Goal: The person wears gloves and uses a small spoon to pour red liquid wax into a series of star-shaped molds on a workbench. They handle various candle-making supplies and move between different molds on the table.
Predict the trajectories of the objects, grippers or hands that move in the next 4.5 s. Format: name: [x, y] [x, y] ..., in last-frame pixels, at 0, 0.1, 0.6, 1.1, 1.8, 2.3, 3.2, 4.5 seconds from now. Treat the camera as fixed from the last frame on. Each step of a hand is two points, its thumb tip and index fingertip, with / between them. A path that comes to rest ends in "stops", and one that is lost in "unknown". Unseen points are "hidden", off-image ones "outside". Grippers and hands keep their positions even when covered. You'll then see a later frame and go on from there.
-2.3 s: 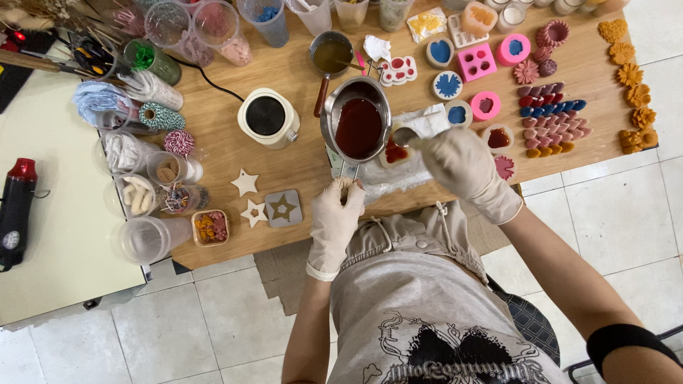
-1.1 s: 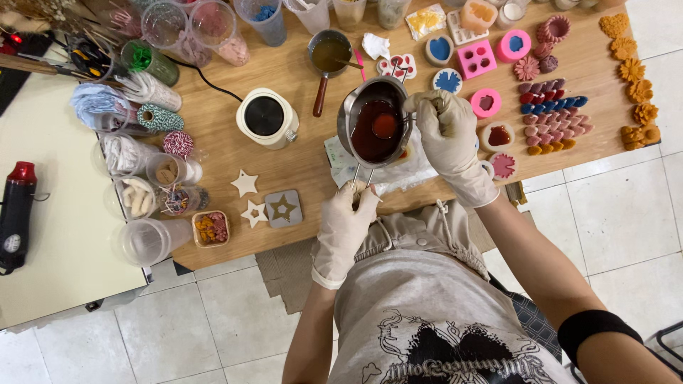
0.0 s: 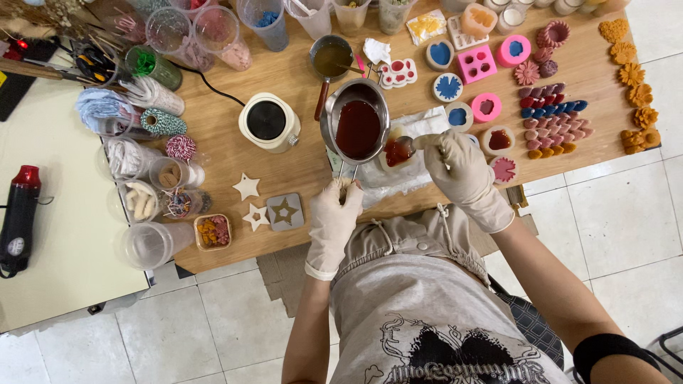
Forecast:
steel melting pot with wire handle: [356, 121] [356, 120] [357, 119] [370, 124] [368, 126] [355, 121] [353, 113] [372, 118]
small metal spoon: [404, 145] [404, 143] [405, 134] [381, 124] [377, 130] [391, 135] [396, 138] [383, 125]
left hand: [358, 185]/[360, 189] [357, 185]/[359, 189] [358, 185]/[359, 188] [370, 190]/[371, 197] [368, 191]/[369, 199] [357, 185]/[359, 189] [354, 179]/[354, 187] [368, 186]/[369, 193]
right hand: [433, 145]/[425, 140] [429, 151]/[421, 145] [444, 132]/[432, 133] [406, 118]/[399, 114] [418, 107]/[408, 110] [433, 114]/[425, 114] [412, 154]/[408, 152] [421, 104]/[412, 104]

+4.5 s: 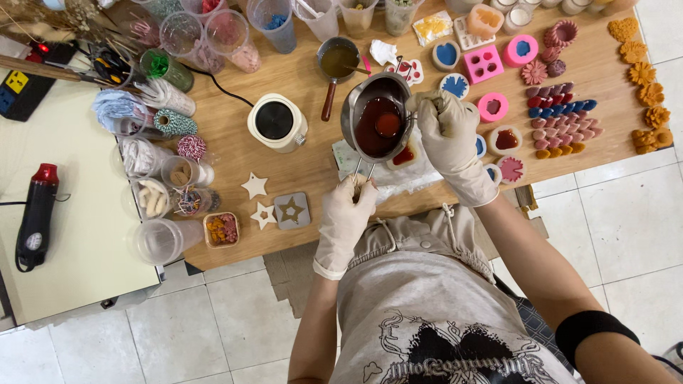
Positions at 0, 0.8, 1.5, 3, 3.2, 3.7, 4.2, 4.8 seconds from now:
steel melting pot with wire handle: [377, 117] [367, 111] [368, 110] [373, 116] [365, 112] [360, 109] [368, 112] [386, 122]
small metal spoon: [387, 124] [410, 142] [413, 140] [394, 125] [400, 129] [405, 134] [411, 138] [393, 116]
left hand: [373, 184]/[374, 191] [365, 176]/[365, 181] [365, 176]/[364, 179] [369, 180]/[370, 188] [363, 176]/[364, 181] [357, 171]/[359, 176] [362, 176]/[363, 181] [377, 186]/[376, 196]
right hand: [425, 103]/[417, 103] [450, 127]/[442, 126] [433, 161]/[423, 151] [434, 108]/[423, 109] [439, 112]/[432, 110] [426, 141]/[418, 132] [435, 144]/[431, 140] [424, 112]/[419, 110]

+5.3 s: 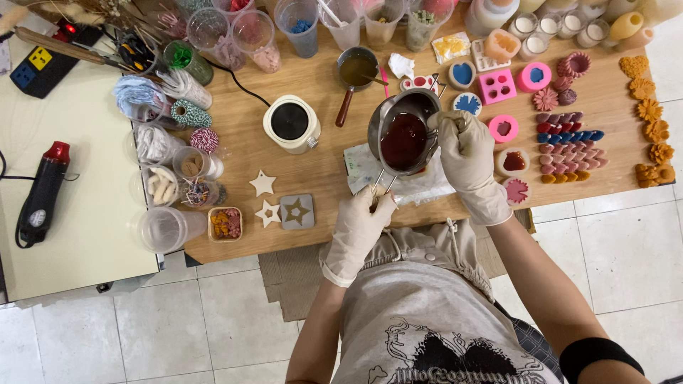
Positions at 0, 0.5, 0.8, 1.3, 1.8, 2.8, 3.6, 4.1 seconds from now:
steel melting pot with wire handle: [404, 131] [398, 130] [388, 129] [377, 125] [373, 121] [394, 131] [398, 135] [383, 128]
small metal spoon: [416, 130] [415, 132] [423, 128] [433, 142] [429, 150] [429, 122] [423, 132] [429, 137]
left hand: [392, 196]/[391, 199] [386, 193]/[387, 196] [379, 192]/[379, 198] [370, 187]/[370, 190] [368, 183]/[366, 188] [383, 194]/[383, 201] [388, 196]/[387, 203] [375, 190]/[376, 194]
right hand: [444, 122]/[437, 123] [452, 118]/[442, 119] [448, 118]/[440, 118] [457, 134]/[453, 133] [437, 167]/[427, 160] [434, 126]/[428, 120] [447, 120]/[438, 121] [454, 128]/[444, 127]

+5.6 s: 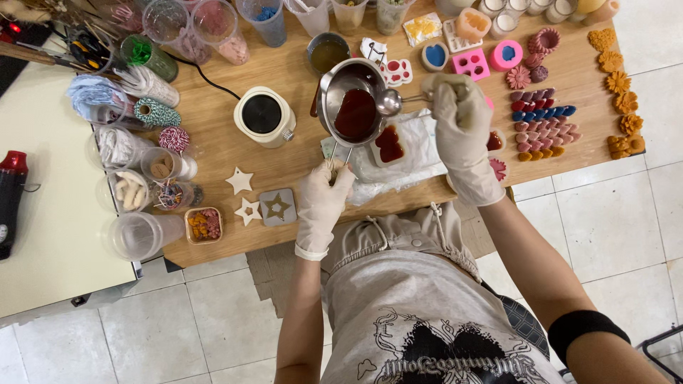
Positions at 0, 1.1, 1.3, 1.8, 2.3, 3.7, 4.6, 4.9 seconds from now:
steel melting pot with wire handle: [352, 102] [320, 113] [297, 111] [267, 114] [260, 115] [280, 100] stops
small metal spoon: [390, 102] [270, 116] stops
peach silicone mold: [473, 23] [473, 23] [473, 23] [473, 23] [473, 23] [473, 23] [431, 86] [419, 94]
left hand: [349, 168]/[352, 173] [329, 172]/[329, 180] [314, 167]/[315, 174] [293, 159]/[295, 161] [285, 157]/[289, 159] [395, 149]/[346, 151] [425, 184]/[394, 174] [412, 187]/[384, 179]
right hand: [445, 85]/[435, 85] [382, 83]/[378, 63] [430, 75]/[420, 63] [497, 102]/[491, 91] [525, 114]/[519, 104] [516, 67]/[523, 38] [422, 107]/[410, 78] [404, 112]/[398, 89]

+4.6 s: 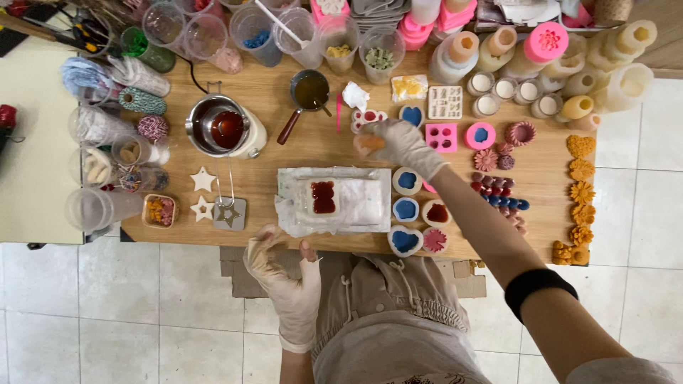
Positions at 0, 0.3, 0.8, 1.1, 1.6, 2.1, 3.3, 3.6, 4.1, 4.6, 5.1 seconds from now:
white rectangular multi-cavity mold: [445, 102] [445, 102] [445, 102] [448, 100] [450, 99] [450, 96] [445, 87] stops
pink square four-cavity mold: [441, 138] [441, 138] [441, 138] [441, 138] [445, 131] [446, 125] [444, 115] stops
round pink mold with red wax: [431, 185] [431, 185] [431, 185] [431, 185] [431, 185] [431, 185] [443, 154] [443, 151] [440, 141] stops
round beige mold with dark red wax: [437, 212] [437, 212] [437, 212] [437, 212] [437, 212] [437, 212] [437, 212] [437, 212] [437, 212] [441, 197] [442, 183]
left hand: [307, 247]/[272, 233] [293, 247]/[261, 236] [299, 241]/[270, 229] [302, 240]/[273, 230] [300, 243]/[273, 232] [303, 241]/[278, 229] [312, 225]/[291, 215] [314, 226]/[294, 212] [321, 218]/[299, 199] [325, 214]/[304, 195] [317, 218]/[297, 201]
right hand: [371, 154]/[365, 124] [357, 153]/[359, 130] [442, 165]/[439, 117] [440, 155]/[447, 122] [440, 151]/[449, 116] [441, 147]/[451, 105] [429, 166]/[458, 144] [428, 163]/[454, 142] [436, 209]/[454, 174] [430, 211]/[442, 183] [432, 192]/[447, 169]

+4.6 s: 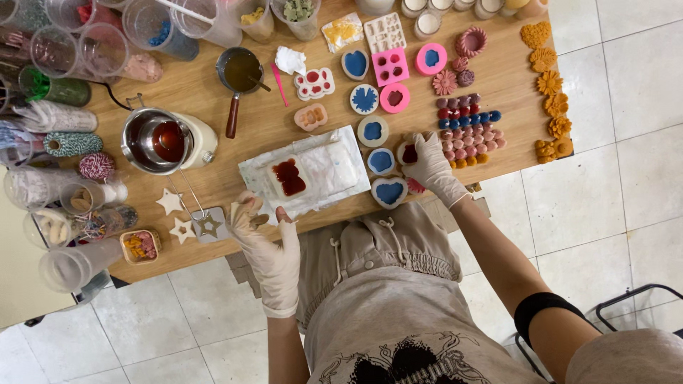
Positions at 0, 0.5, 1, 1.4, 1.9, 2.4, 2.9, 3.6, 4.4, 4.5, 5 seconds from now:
round beige mold with dark red wax: [410, 153] [407, 138] [400, 130] [400, 128] [399, 125] [402, 114] stops
round mold with pink leaf-shaped wax: [415, 183] [415, 183] [415, 183] [415, 183] [415, 183] [418, 177] [414, 146] [411, 139] stops
white bear-shaped silicone mold: [288, 177] [288, 177] [288, 177] [288, 177] [288, 177] [288, 177] [288, 177] [288, 177] [286, 151] [288, 150] [303, 142]
left hand: [284, 211]/[254, 199] [279, 217]/[250, 207] [273, 221]/[243, 211] [271, 222]/[241, 213] [277, 214]/[246, 203] [272, 193]/[243, 173] [273, 190]/[241, 171] [264, 193]/[236, 174] [245, 199]/[222, 170] [246, 199]/[224, 171] [239, 203]/[214, 172]
right hand: [404, 168]/[408, 137] [401, 149]/[409, 122] [396, 141]/[403, 115] [396, 140]/[402, 113] [397, 143]/[413, 99] [411, 191]/[419, 157] [405, 164]/[421, 129] [355, 174]/[366, 128] [278, 175]/[280, 137] [279, 177]/[281, 138] [295, 170]/[290, 135]

